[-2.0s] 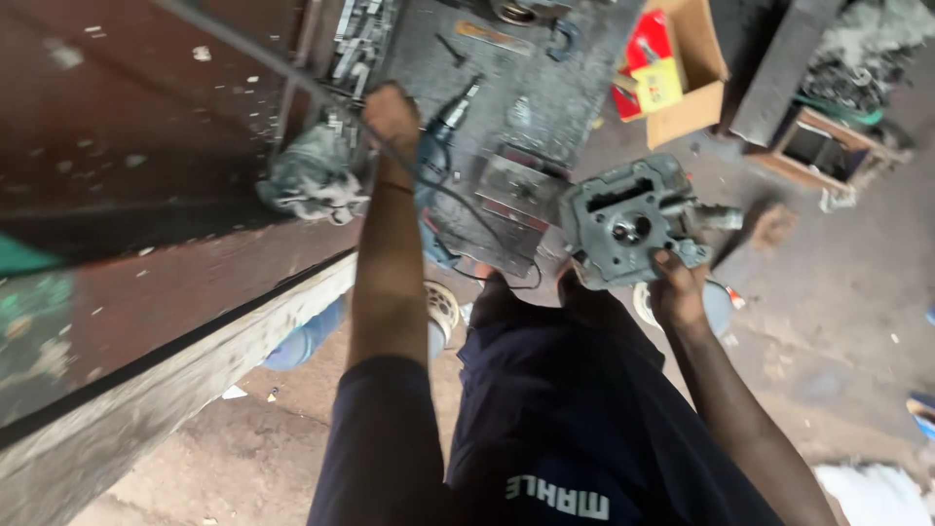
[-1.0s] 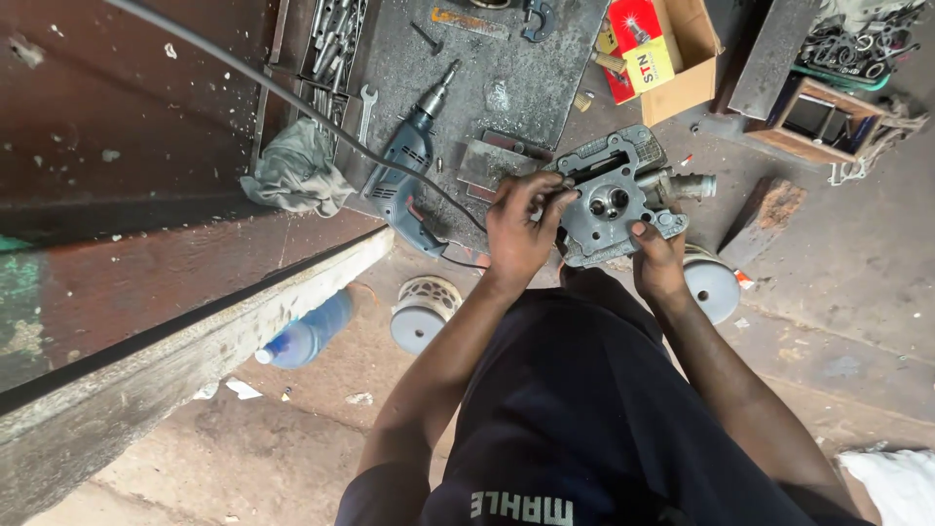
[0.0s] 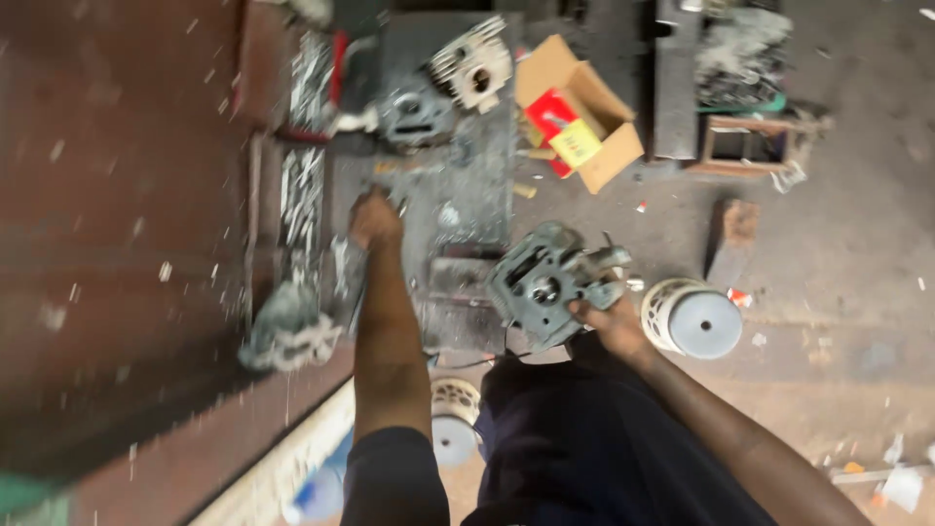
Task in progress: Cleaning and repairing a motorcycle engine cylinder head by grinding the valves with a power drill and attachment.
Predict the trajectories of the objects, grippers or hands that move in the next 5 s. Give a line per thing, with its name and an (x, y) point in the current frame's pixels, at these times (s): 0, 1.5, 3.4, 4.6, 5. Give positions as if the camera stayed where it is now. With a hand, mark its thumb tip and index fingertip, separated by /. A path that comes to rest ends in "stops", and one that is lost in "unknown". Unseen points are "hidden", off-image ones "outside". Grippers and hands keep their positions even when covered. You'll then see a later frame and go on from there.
dark grey cylinder head: (546, 286) (573, 284) (700, 269) (697, 253) (697, 253)
left hand: (388, 203)/(381, 193) (549, 333)/(546, 322) unknown
right hand: (572, 305)/(580, 270) (603, 289)/(604, 257) (692, 284)/(694, 290) (676, 273)/(690, 277) (614, 134)/(629, 133)

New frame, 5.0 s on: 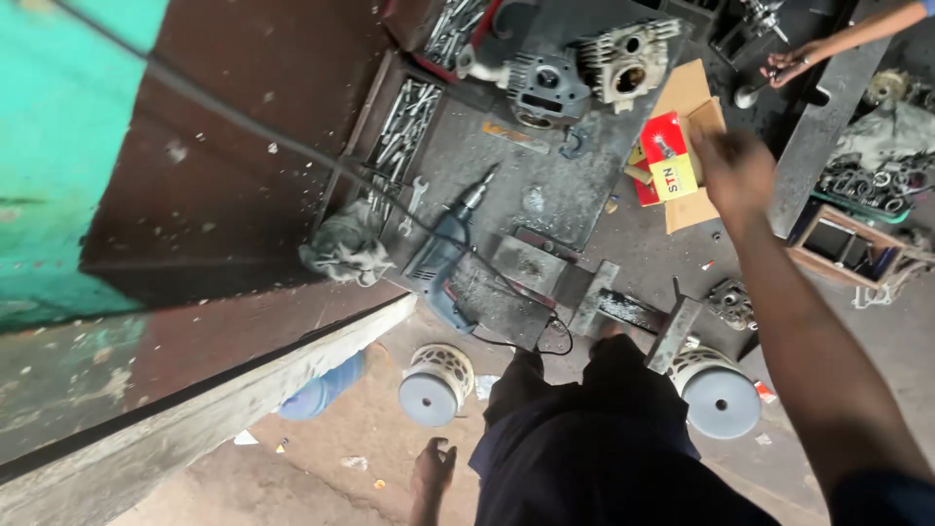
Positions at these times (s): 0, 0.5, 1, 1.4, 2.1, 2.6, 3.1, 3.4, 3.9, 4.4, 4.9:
light silver cylinder head: (625, 66) (579, 52) (649, 155) (659, 289) (623, 304) (619, 309) (609, 309) (591, 309) (584, 305) (619, 301) (603, 309)
steel vise handle: (676, 292) (676, 292) (676, 292) (676, 292) (676, 292) (628, 325) (644, 358) (658, 365) (660, 328) (691, 284) (720, 259)
left hand: (454, 447)/(442, 440) (462, 476)/(451, 468) (400, 388)/(395, 370) (646, 389)/(639, 249) (660, 349)/(625, 270) (675, 353)/(639, 274) (666, 348)/(627, 277) (654, 349)/(601, 276) (650, 347)/(596, 278) (654, 331)/(602, 271) (613, 321)/(602, 299)
right hand: (696, 141)/(711, 144) (592, 9)/(594, 45) (682, 151)/(676, 163) (707, 252)/(684, 253) (690, 266)/(677, 275) (630, 323)/(631, 293) (645, 382)/(629, 390) (649, 402)/(675, 345) (673, 323)/(694, 296) (707, 234)/(748, 218) (645, 332)/(652, 308)

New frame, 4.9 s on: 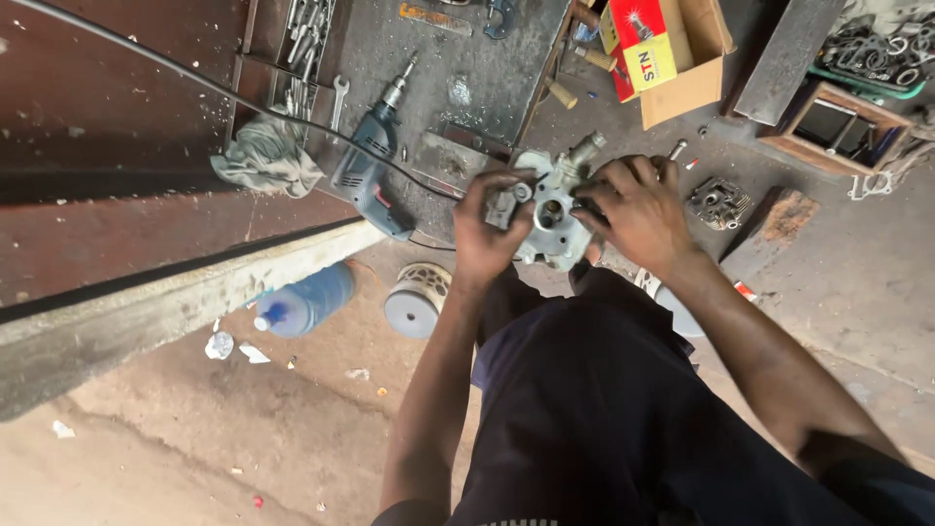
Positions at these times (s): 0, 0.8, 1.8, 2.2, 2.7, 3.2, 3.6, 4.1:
light silver cylinder head: (549, 209) (572, 190) stops
blue corded power drill: (367, 150) (367, 150) (371, 138) (328, 246) (511, 320) (512, 329) (519, 329) (522, 331)
left hand: (531, 203)/(518, 180) (389, 199)/(385, 193) (391, 168)/(347, 130) (371, 254)/(303, 228) (497, 392)/(471, 324) (514, 379)/(497, 337) (526, 378)/(499, 322) (531, 379)/(497, 320)
right hand: (575, 221)/(584, 198) (518, 230)/(528, 223) (540, 254)/(547, 252) (452, 283)/(459, 241) (536, 259)/(522, 260) (529, 261)/(511, 264) (535, 259)/(516, 265) (538, 257)/(520, 263)

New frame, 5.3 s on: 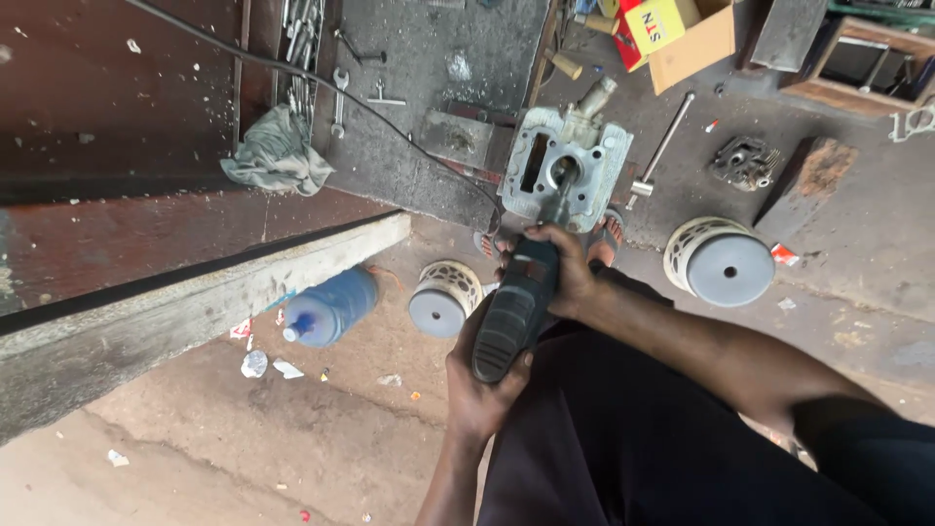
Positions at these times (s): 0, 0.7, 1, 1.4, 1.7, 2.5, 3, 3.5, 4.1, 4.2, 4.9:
blue corded power drill: (516, 307) (506, 302) (508, 300) (507, 296) (509, 301) (510, 294) (509, 289) (517, 289) (552, 273) (554, 269) (491, 258)
left hand: (526, 353)/(492, 296) (517, 346)/(493, 294) (517, 348)/(493, 292) (518, 347)/(491, 290) (519, 347)/(491, 291) (520, 345)/(492, 290) (518, 344)/(485, 278) (530, 340)/(491, 274) (575, 341)/(514, 249) (583, 340)/(532, 234) (506, 307)/(480, 232)
right hand: (529, 229)/(516, 239) (527, 224)/(508, 238) (528, 225)/(509, 238) (527, 222)/(510, 234) (528, 224)/(516, 233) (526, 222)/(508, 232) (531, 204)/(505, 230) (533, 207)/(509, 235) (556, 194)/(514, 233) (561, 189)/(511, 227) (538, 186)/(486, 226)

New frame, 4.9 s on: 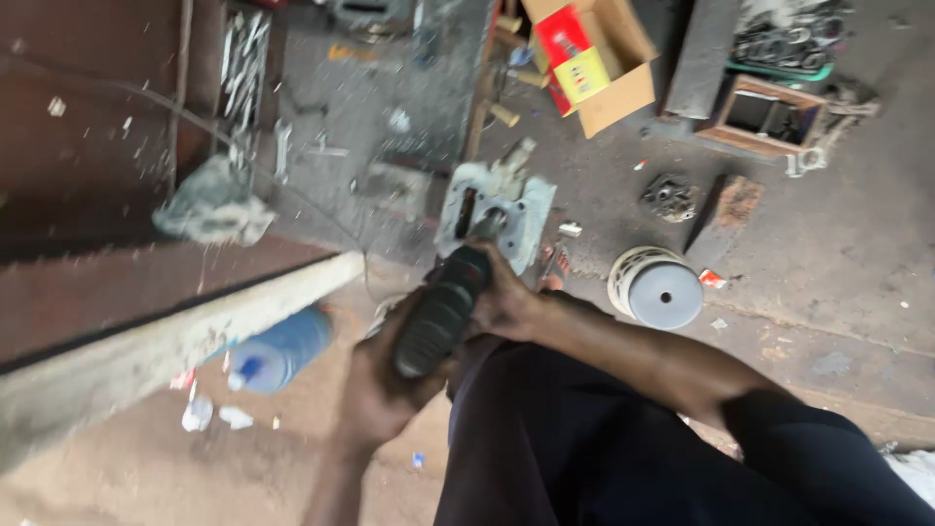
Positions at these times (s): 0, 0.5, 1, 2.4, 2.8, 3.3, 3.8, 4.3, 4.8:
blue corded power drill: (443, 310) (481, 333) (474, 352) (464, 367) (465, 363) stops
left hand: (456, 360)/(428, 289) (501, 384)/(439, 320) (495, 408)/(441, 335) (484, 421)/(429, 357) (484, 413)/(434, 351) stops
right hand: (484, 236)/(438, 275) (481, 256)/(461, 297) (479, 269)/(457, 308) (461, 283)/(441, 328) (467, 283)/(444, 322) (467, 282)/(444, 325) (461, 282)/(436, 329) stops

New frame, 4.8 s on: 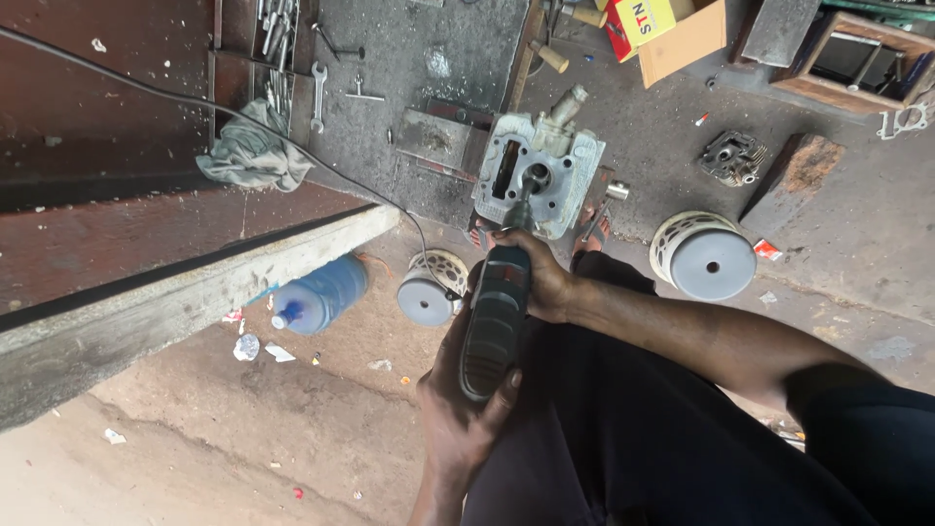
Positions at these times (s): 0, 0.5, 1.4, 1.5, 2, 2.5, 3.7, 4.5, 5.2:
blue corded power drill: (495, 319) (488, 319) (494, 317) (494, 326) (490, 320) (470, 290) (457, 296) (464, 295) (456, 282)
left hand: (517, 370)/(465, 307) (511, 373)/(457, 312) (506, 375)/(469, 312) (505, 374)/(468, 311) (501, 368)/(466, 306) (472, 337)/(467, 304) (455, 341)/(452, 317) (461, 351)/(451, 303) (444, 322)/(449, 303)
right hand: (501, 236)/(473, 282) (490, 235)/(469, 270) (505, 238)/(484, 254) (504, 237)/(484, 256) (504, 233)/(482, 239) (506, 217)/(485, 240) (501, 221)/(471, 255) (502, 221)/(474, 259) (502, 215)/(474, 245)

